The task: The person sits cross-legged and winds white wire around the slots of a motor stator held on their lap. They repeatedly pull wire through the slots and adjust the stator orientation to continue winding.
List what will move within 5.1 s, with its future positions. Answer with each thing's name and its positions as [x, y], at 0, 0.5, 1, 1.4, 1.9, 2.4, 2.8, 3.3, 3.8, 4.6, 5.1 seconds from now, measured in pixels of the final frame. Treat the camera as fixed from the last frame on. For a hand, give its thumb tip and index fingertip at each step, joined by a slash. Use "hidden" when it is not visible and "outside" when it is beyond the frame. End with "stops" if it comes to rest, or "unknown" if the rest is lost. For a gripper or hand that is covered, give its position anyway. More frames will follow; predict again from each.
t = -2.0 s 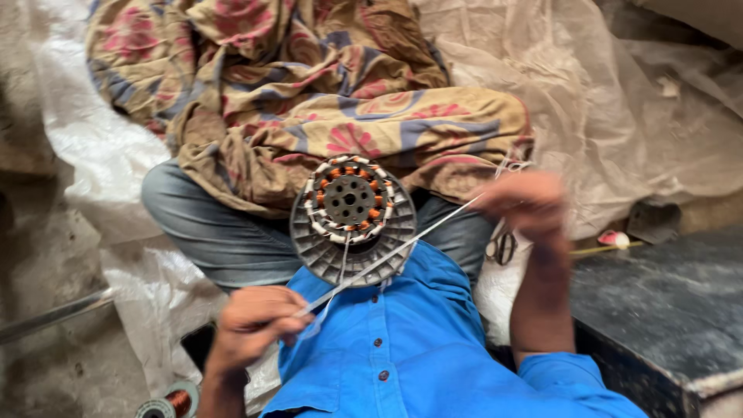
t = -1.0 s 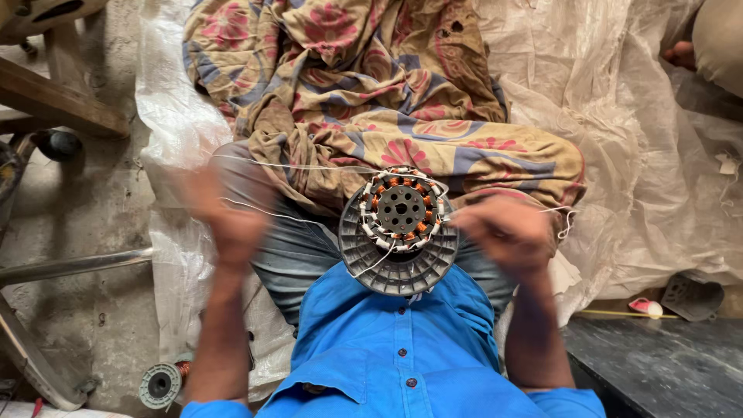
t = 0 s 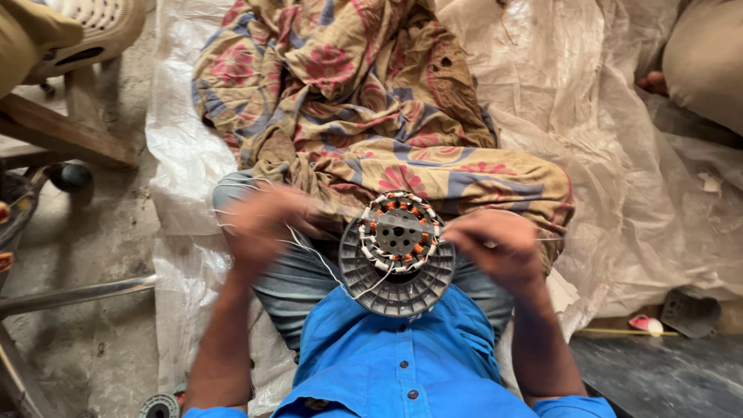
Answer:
long white winding wire: [304, 242] [281, 193] [289, 200] stops
left hand: [288, 205]/[305, 201] [391, 272]/[388, 252] [271, 208]/[252, 189] [354, 272]/[360, 268] [378, 384]/[371, 369] [365, 290]/[356, 259] [382, 264]/[378, 258] [387, 274]/[378, 256] [387, 276]/[386, 267] [383, 266]/[381, 257] [382, 263]/[381, 253]
right hand: [446, 236]/[451, 228] [400, 271]/[407, 261] [446, 248]/[453, 240] [424, 265]/[422, 253] [443, 248]/[442, 238] [412, 297]/[415, 285] [413, 275]/[418, 263] [421, 243]/[426, 237] [418, 241]/[424, 236] [413, 231]/[415, 224] [407, 226]/[410, 220]

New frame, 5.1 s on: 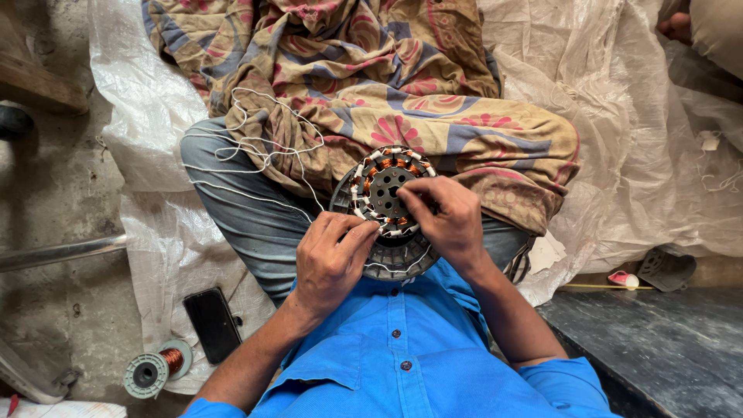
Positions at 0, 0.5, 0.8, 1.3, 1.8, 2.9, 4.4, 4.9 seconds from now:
long white winding wire: [267, 154] [265, 155] [264, 154] [276, 173] [445, 215] [451, 211] [420, 223] [450, 216]
left hand: [375, 234]/[375, 224] [389, 243]/[390, 229] [389, 244]/[384, 232] [403, 340]/[407, 336] [355, 245]/[373, 252] [375, 248]/[383, 246] [383, 253]/[393, 249] [385, 257]/[390, 251]
right hand: [403, 193]/[407, 186] [397, 201]/[402, 193] [398, 228]/[398, 207] [404, 312]/[395, 280] [682, 180]/[671, 179] [654, 171]/[685, 158] [439, 222]/[446, 214] [512, 196]/[536, 171]

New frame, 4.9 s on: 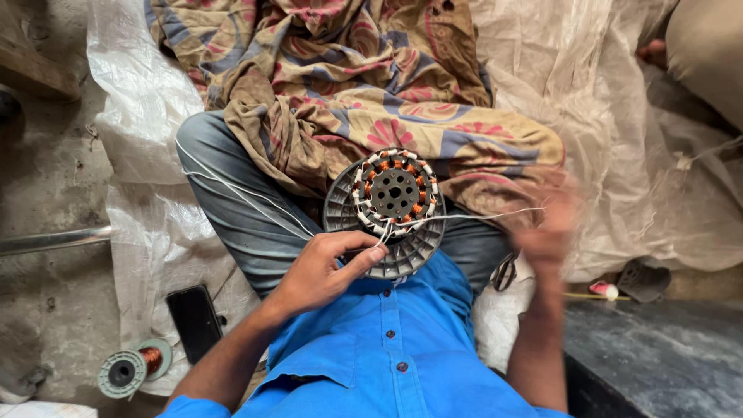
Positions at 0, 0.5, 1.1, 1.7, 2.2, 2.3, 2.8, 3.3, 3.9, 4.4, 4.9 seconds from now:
long white winding wire: [441, 217] [484, 210] [488, 209] [472, 208] [495, 213] [491, 213] [479, 200] [482, 198] [493, 197] [445, 216] [506, 208]
left hand: [378, 255]/[383, 250] [369, 250]/[370, 241] [368, 254]/[374, 248] [371, 259]/[377, 256] [381, 250]/[396, 263] [383, 244]/[398, 254] [372, 185]/[365, 169] [381, 240]/[375, 223] [392, 240]/[393, 216] [389, 240]/[390, 212] [389, 234]/[388, 209]
right hand: [500, 199]/[524, 176] [674, 185]/[674, 199] [637, 200]/[636, 203] [531, 200]/[531, 204] [397, 252]/[399, 233] [391, 246]/[390, 233] [397, 244]/[397, 237] [391, 204]/[391, 197] [394, 173]/[398, 167] [443, 214]/[453, 197] [623, 200]/[617, 212]

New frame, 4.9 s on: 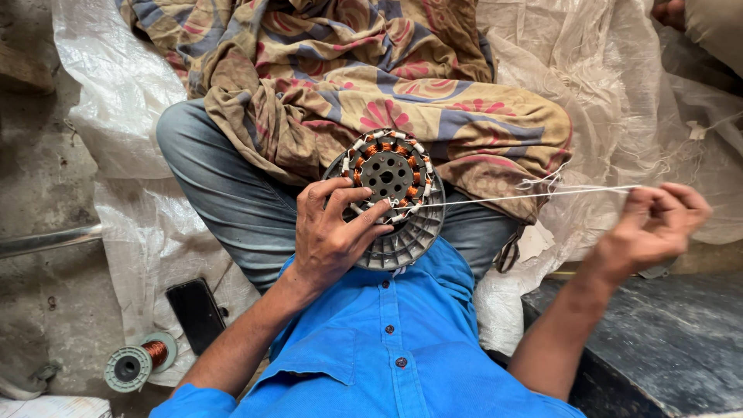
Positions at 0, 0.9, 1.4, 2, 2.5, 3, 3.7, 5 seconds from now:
long white winding wire: [511, 197] [486, 239] [481, 242] [479, 217] [439, 220] [525, 204] [443, 206] [351, 178]
left hand: [388, 229]/[386, 203] [388, 230]/[386, 202] [377, 224]/[378, 199] [397, 278]/[403, 261] [379, 278]/[374, 267] [402, 295]/[405, 267] [325, 217]/[318, 216] [121, 241]/[170, 191]
right hand: [637, 189]/[629, 202] [411, 301]/[413, 303] [415, 325]/[414, 325] [436, 266]/[446, 255] [504, 172]/[513, 165] [427, 265]/[424, 253] [471, 210]/[480, 199] [483, 184]/[492, 174]

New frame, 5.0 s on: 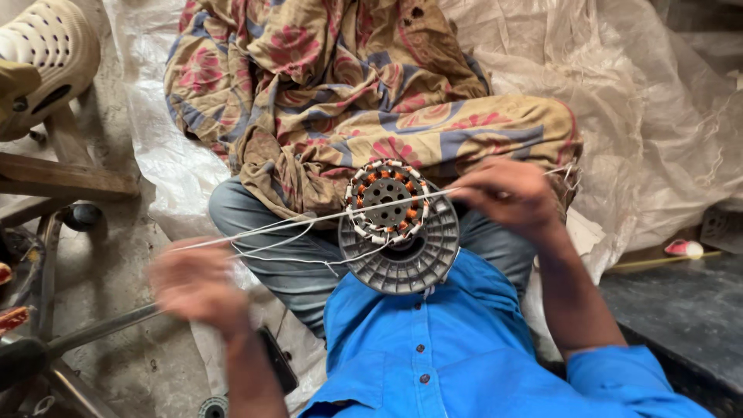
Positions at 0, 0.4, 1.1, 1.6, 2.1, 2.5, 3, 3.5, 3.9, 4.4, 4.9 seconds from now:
long white winding wire: [325, 217] [269, 215] [264, 227] [253, 225] [296, 233] [269, 232] [251, 237] [256, 236] [258, 239] [259, 240] [262, 226]
left hand: [162, 297]/[196, 255] [399, 283]/[368, 225] [402, 277]/[392, 232] [340, 237]/[310, 197] [224, 247]/[235, 240] [199, 254]/[184, 248] [406, 284]/[406, 259] [407, 271]/[406, 263] [404, 259]/[401, 250] [365, 259]/[361, 251] [395, 315]/[392, 292]
right hand: [455, 196]/[460, 185] [391, 255]/[394, 244] [407, 256]/[409, 242] [425, 226]/[429, 217] [455, 217]/[456, 202] [484, 194]/[486, 186] [417, 290]/[409, 282] [423, 269]/[420, 265] [432, 254]/[419, 247] [452, 250]/[450, 243] [428, 308]/[418, 287]

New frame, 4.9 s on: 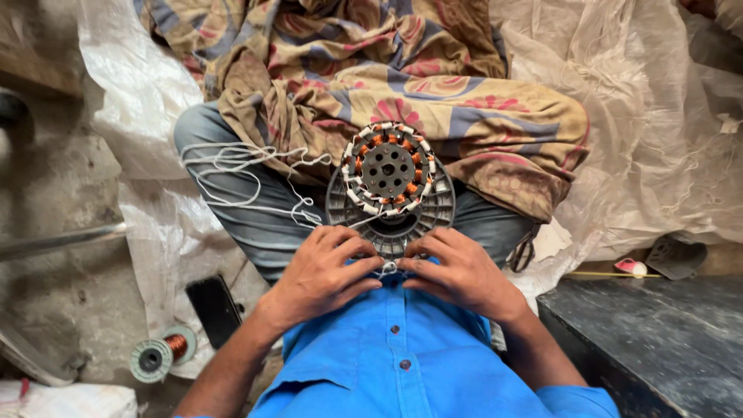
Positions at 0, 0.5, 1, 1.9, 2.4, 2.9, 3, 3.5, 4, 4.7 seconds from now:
long white winding wire: [244, 168] [249, 177] [252, 176] [233, 182] [240, 177] [243, 176] [244, 176] [243, 176] [252, 182] [375, 215]
left hand: [376, 287]/[378, 262] [403, 300]/[402, 259] [434, 281]/[429, 266] [383, 232]/[387, 217] [358, 215]/[354, 199] [377, 227]/[372, 212] [377, 226]/[373, 209] [383, 229]/[379, 219] [406, 316]/[410, 309] [366, 235]/[382, 234]
right hand: [409, 284]/[404, 262] [432, 264]/[421, 254] [459, 210]/[463, 194] [414, 236]/[421, 229] [410, 200]/[414, 194] [400, 187]/[402, 178] [396, 187]/[397, 178] [390, 205]/[390, 177] [406, 278]/[400, 257] [544, 167]/[569, 153]

